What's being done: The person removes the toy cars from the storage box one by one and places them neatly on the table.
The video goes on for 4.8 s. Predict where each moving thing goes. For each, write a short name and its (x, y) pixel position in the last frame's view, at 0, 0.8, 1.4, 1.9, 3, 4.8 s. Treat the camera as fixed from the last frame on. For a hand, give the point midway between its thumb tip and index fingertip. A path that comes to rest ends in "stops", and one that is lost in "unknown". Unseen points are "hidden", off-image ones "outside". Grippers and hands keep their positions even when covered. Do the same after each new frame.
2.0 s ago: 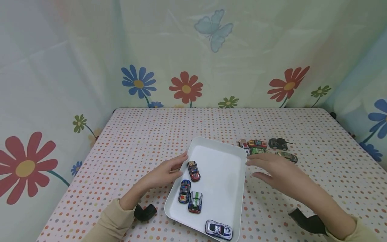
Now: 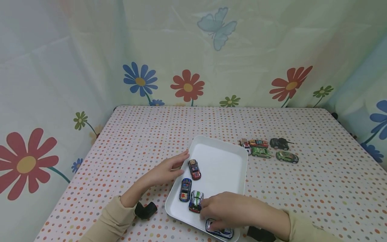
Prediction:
white and navy toy car: (220, 229) (221, 228) (225, 222) (221, 198) (264, 158) (286, 169)
right hand: (215, 229) (219, 226) (231, 223) (232, 193) (280, 157) (305, 173)

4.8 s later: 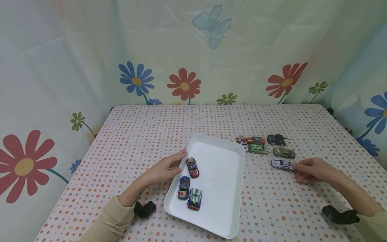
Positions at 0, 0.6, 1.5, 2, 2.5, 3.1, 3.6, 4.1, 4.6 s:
green and white striped toy car: (195, 199) (195, 199) (195, 199) (195, 199) (195, 200) (197, 202) (197, 204) (193, 210) (194, 211)
right hand: (301, 169) (306, 166) (232, 156) (206, 183) (205, 197) (208, 200) (207, 201) (203, 206) (203, 208)

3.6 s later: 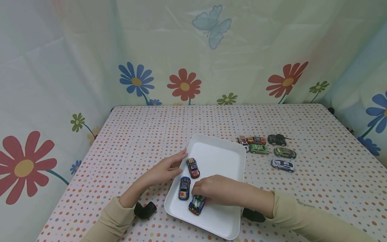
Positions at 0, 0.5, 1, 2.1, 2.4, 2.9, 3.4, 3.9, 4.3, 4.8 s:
green and white striped toy car: (197, 204) (194, 211) (194, 211) (205, 200) (210, 194) (223, 183) (246, 172) (270, 169) (269, 169) (265, 171)
right hand: (208, 201) (204, 206) (203, 208) (215, 197) (220, 191) (235, 179) (260, 167) (283, 165) (282, 166) (277, 170)

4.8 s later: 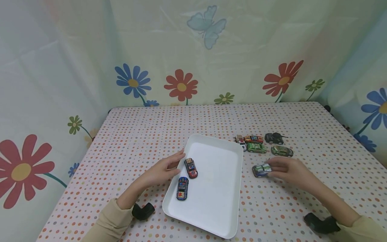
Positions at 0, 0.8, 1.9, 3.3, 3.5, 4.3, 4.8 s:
green and white striped toy car: (262, 170) (256, 166) stops
blue toy car with orange markings: (183, 189) (183, 189) (183, 189) (183, 190) (183, 190) (182, 198) (180, 198)
right hand: (274, 169) (269, 165) (246, 145) (193, 184) (194, 185) (191, 189) (193, 189)

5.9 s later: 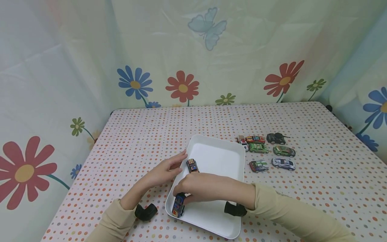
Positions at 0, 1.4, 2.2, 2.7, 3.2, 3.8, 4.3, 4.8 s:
blue toy car with orange markings: (178, 205) (184, 196) (223, 165) (251, 150) (286, 138) (303, 140) (302, 145) (302, 147)
right hand: (189, 203) (194, 193) (236, 162) (266, 146) (302, 136) (320, 139) (318, 146) (321, 150)

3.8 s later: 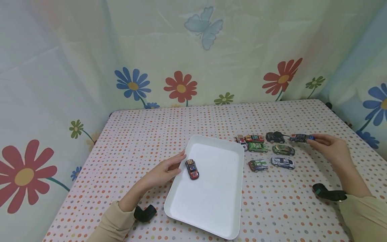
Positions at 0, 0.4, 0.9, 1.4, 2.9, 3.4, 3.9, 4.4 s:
blue toy car with orange markings: (302, 138) (301, 144) (302, 146) (304, 149) stops
right hand: (319, 137) (318, 144) (320, 148) (330, 149) (202, 165) (204, 168) (207, 168) (208, 170)

